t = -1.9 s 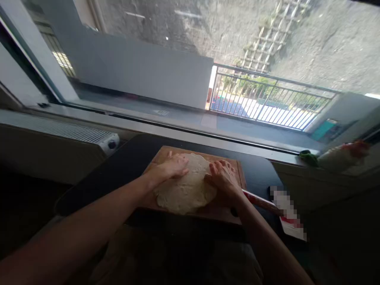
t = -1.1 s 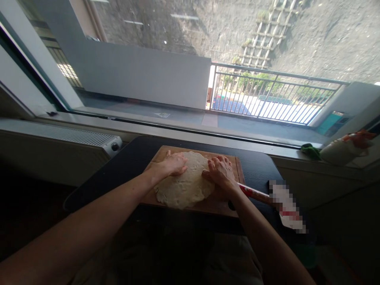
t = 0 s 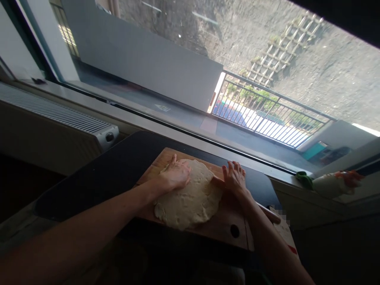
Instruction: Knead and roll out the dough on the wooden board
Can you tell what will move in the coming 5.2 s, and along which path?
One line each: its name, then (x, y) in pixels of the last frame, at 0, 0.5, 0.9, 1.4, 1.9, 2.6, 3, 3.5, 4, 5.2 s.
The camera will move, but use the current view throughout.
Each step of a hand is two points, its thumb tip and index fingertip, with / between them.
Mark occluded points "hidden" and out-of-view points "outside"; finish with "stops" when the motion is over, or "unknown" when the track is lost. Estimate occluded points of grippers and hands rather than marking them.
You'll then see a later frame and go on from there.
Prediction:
wooden rolling pin: (245, 199) (246, 207) (243, 209) (245, 202) (242, 194) (241, 195) (240, 193) (239, 200) (237, 197) (236, 193)
left hand: (191, 180)/(190, 174) (191, 180)/(189, 175) (191, 180)/(190, 175) (191, 179)/(190, 174) (190, 180)/(190, 175) (190, 180)/(190, 175) (190, 180)/(190, 175) (190, 181)/(190, 175) (190, 181)/(191, 174) (199, 163)/(194, 162)
right hand: (223, 173)/(227, 167) (220, 178)/(222, 171) (218, 180)/(219, 172) (217, 177)/(221, 169) (218, 172)/(222, 170) (215, 172)/(220, 169) (213, 172)/(217, 168) (207, 178)/(213, 168) (205, 179)/(210, 167) (207, 176)/(213, 167)

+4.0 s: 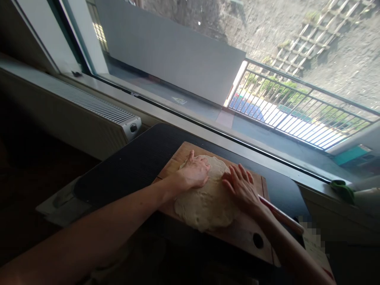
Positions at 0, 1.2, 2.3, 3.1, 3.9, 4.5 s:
flat round sheet of dough: (206, 196) (203, 196) hidden (205, 187) stops
wooden rolling pin: (262, 202) (260, 197) (264, 200) (257, 195) (255, 197) (256, 183)
left hand: (209, 178)/(210, 171) (219, 159)/(214, 158) unknown
right hand: (226, 177)/(230, 165) (228, 174)/(234, 165) (259, 201)/(258, 199) (240, 179)/(239, 178) (234, 170)/(237, 164) (237, 164)/(236, 163)

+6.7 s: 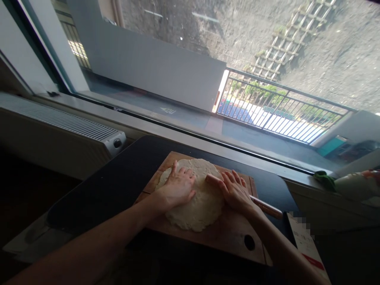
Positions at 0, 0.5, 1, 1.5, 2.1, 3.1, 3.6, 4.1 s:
wooden rolling pin: (243, 196) (243, 205) (242, 191) (241, 181) (241, 189) (241, 204) (249, 206) (259, 204)
left hand: (196, 190)/(195, 179) (196, 189)/(195, 179) (196, 189)/(195, 179) (196, 189)/(196, 179) (196, 190)/(196, 179) (204, 164)/(202, 164) (208, 169)/(205, 165) unknown
right hand: (222, 173)/(222, 168) (219, 196)/(221, 179) (221, 177)/(227, 169) (223, 164)/(228, 161) (219, 170)/(221, 162) (213, 208)/(219, 185) (243, 207)/(238, 194) (258, 209)/(254, 200)

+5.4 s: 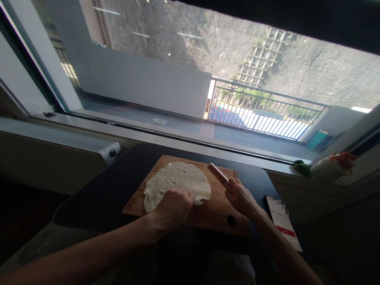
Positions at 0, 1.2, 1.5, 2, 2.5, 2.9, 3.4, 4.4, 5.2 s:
flat round sheet of dough: (177, 186) (176, 201) (180, 201) (176, 202) (177, 201) (178, 202) (176, 203) (176, 203) (179, 200)
wooden rolling pin: (231, 188) (227, 195) (229, 188) (227, 196) (227, 187) (228, 192) (227, 198) (229, 192) (228, 183)
left hand: (188, 206)/(189, 206) (181, 196)/(179, 188) (180, 197)/(180, 188) (180, 171)/(176, 169) (186, 174)/(184, 173) (188, 173)/(187, 173) (194, 175)/(193, 174) (195, 170)/(194, 170) (183, 170)/(179, 170)
right hand: (228, 191)/(226, 185) (199, 181)/(202, 172) (201, 177)/(205, 171) (197, 183)/(201, 173) (200, 176)/(207, 170) (200, 182)/(207, 174) (200, 191)/(206, 177) (203, 184)/(211, 174) (206, 171)/(212, 168)

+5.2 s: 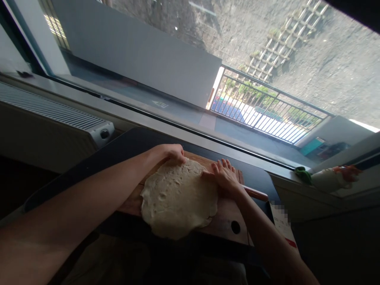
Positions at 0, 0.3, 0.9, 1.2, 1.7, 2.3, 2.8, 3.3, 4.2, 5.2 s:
flat round sheet of dough: (179, 198) (179, 199) (180, 199) (179, 200) (177, 202) (181, 186) (180, 185) (180, 187) (181, 188) (181, 180)
wooden rolling pin: (235, 186) (236, 198) (234, 185) (232, 183) (236, 199) (240, 197) (235, 189) (235, 194) (235, 197) (236, 190)
left hand: (188, 166)/(182, 164) (187, 167)/(182, 164) (184, 166)/(182, 164) (191, 163)/(185, 161) (204, 176)/(199, 169) (197, 160)/(194, 157) (167, 166)/(164, 162) (166, 167)/(165, 161) (194, 179)/(190, 181) (204, 199)/(207, 198)
right hand: (213, 170)/(218, 167) (210, 185)/(216, 173) (212, 167)/(214, 162) (210, 168)/(213, 164) (217, 198)/(212, 185) (223, 187)/(219, 183) (210, 166)/(212, 162) (206, 172)/(210, 164) (207, 174)/(210, 165) (222, 184)/(222, 179)

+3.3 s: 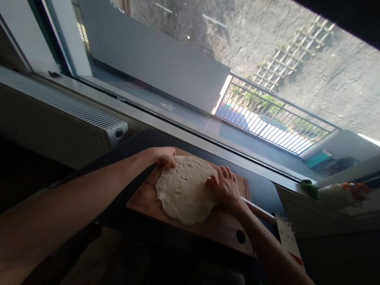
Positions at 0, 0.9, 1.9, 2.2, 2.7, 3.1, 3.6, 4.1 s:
wooden rolling pin: (241, 201) (241, 204) (242, 197) (245, 201) (245, 202) (243, 200) (250, 214) (248, 224)
left hand: (175, 169)/(174, 162) (203, 182)/(198, 184) (210, 203)/(214, 203) (220, 199)/(211, 198) (217, 211)/(214, 213) (215, 228)/(215, 228) (194, 179)/(192, 177) (207, 170)/(206, 172)
right hand: (214, 177)/(217, 169) (215, 179)/(217, 170) (228, 190)/(228, 185) (223, 203)/(222, 198) (223, 209)/(219, 210) (223, 188)/(220, 182) (223, 187)/(224, 180) (218, 190)/(221, 179)

